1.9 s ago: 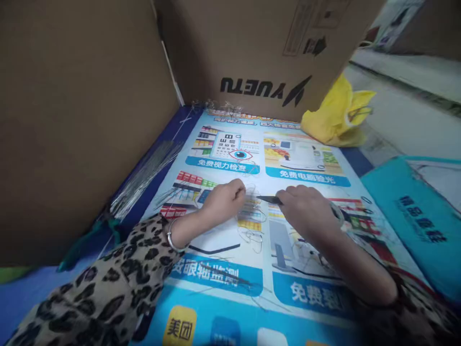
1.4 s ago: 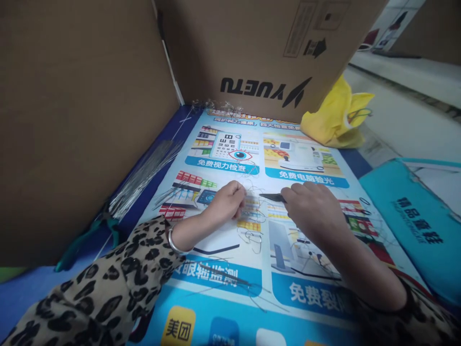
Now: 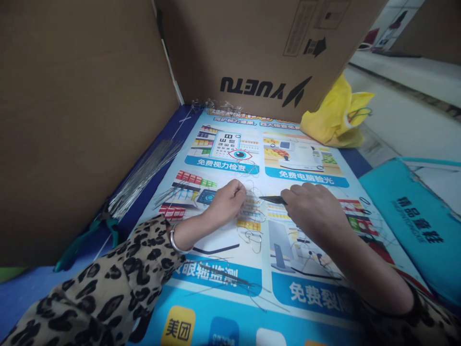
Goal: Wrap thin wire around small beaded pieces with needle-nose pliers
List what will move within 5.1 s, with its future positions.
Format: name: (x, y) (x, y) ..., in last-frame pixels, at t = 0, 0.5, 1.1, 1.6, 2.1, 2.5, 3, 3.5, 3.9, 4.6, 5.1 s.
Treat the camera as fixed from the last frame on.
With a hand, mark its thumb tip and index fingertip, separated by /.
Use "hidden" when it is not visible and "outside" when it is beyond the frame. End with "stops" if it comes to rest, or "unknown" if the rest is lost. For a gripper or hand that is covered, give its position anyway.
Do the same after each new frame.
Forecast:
small looped wire piece: (250, 195) (250, 197) (255, 199) (255, 206) stops
left hand: (245, 192)/(245, 196) (248, 192)/(244, 196) (254, 195)/(253, 192) (256, 205)/(249, 206) (254, 206)/(250, 211) (250, 202)/(249, 206) (253, 198)/(250, 203) (253, 199)/(251, 204) stops
right hand: (289, 200)/(289, 204) (286, 201)/(285, 203) (283, 199)/(285, 205) (279, 201)/(281, 207) (277, 202)/(280, 208) (276, 202)/(278, 205) (284, 199)/(283, 203) (284, 199)/(284, 204) stops

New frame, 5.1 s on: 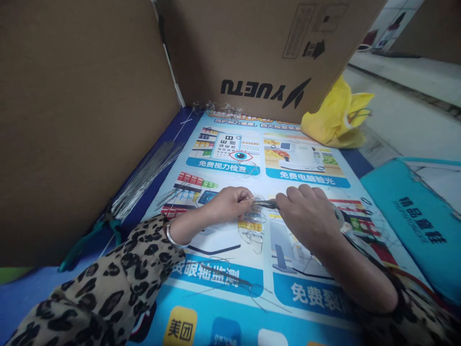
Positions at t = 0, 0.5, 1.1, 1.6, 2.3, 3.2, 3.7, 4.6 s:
needle-nose pliers: (272, 204) (271, 204) (273, 201) (272, 202) (270, 201) (276, 211) (275, 213) (282, 194)
small looped wire piece: (256, 205) (255, 204) (256, 203) (256, 204) (254, 204) (248, 195) (249, 195) (258, 203)
left hand: (254, 202)/(252, 207) (251, 203)/(252, 207) (250, 203)/(251, 205) (250, 205)/(251, 207) (251, 204)/(251, 205) (246, 190)/(241, 195) (246, 190)/(243, 193) (253, 197)/(252, 201)
right hand: (284, 201)/(285, 207) (285, 202)/(284, 206) (285, 200)/(285, 204) (283, 201)/(283, 205) (282, 201)/(281, 204) (290, 211)/(287, 213) (292, 212)/(289, 216) (292, 194)/(289, 195)

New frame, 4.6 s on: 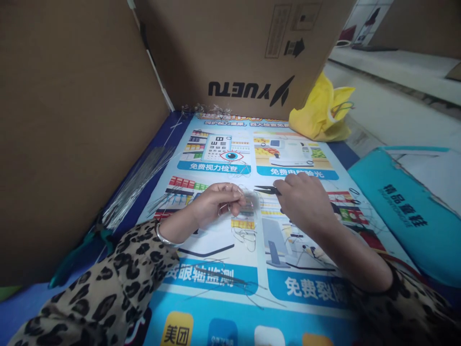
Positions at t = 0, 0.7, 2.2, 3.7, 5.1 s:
needle-nose pliers: (272, 190) (266, 195) (270, 195) (268, 199) (263, 198)
right hand: (282, 190)/(279, 191) (275, 190)/(271, 191) (285, 195)/(283, 198) (285, 200)/(282, 202) (275, 198)/(273, 198)

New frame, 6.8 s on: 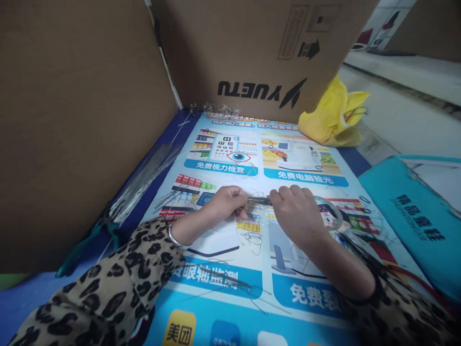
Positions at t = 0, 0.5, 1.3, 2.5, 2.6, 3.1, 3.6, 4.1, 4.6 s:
needle-nose pliers: (267, 201) (265, 201) (266, 200) (278, 196) (278, 195) (278, 198) (275, 202) stops
small looped wire piece: (250, 205) (250, 204) (251, 205) (252, 203) (254, 203) (255, 204) (259, 206) stops
left hand: (250, 199)/(246, 203) (249, 199)/(247, 201) (248, 199)/(247, 201) (249, 194)/(245, 199) (250, 194)/(246, 199) (252, 201)/(248, 199) (259, 209)/(253, 209) (260, 199)/(254, 201) (260, 205)/(256, 195)
right hand: (279, 199)/(276, 200) (279, 200)/(274, 198) (277, 202)/(273, 202) (291, 196)/(289, 197) (291, 196)/(288, 196) (292, 199)/(290, 200) (290, 201)/(286, 204) (290, 198)/(287, 201) (288, 197)/(286, 201)

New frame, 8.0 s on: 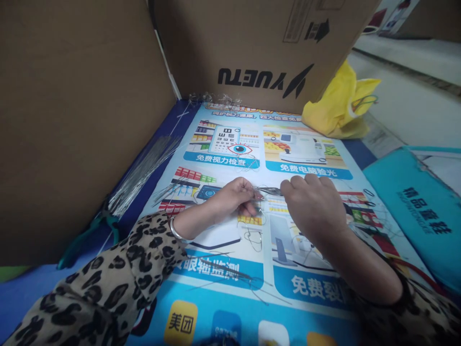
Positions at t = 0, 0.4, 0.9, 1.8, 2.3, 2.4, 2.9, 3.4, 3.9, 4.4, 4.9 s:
needle-nose pliers: (277, 191) (276, 191) (277, 192) (275, 192) (274, 193) (274, 193) (274, 194) (271, 195) (269, 194) stops
small looped wire piece: (260, 200) (260, 197) (259, 195) (259, 194) (258, 195) (258, 195) (257, 195) (253, 195) stops
right hand: (292, 190)/(290, 194) (292, 191)/(290, 194) (293, 191)/(291, 194) (284, 194)/(283, 197) (279, 196)/(279, 198) stops

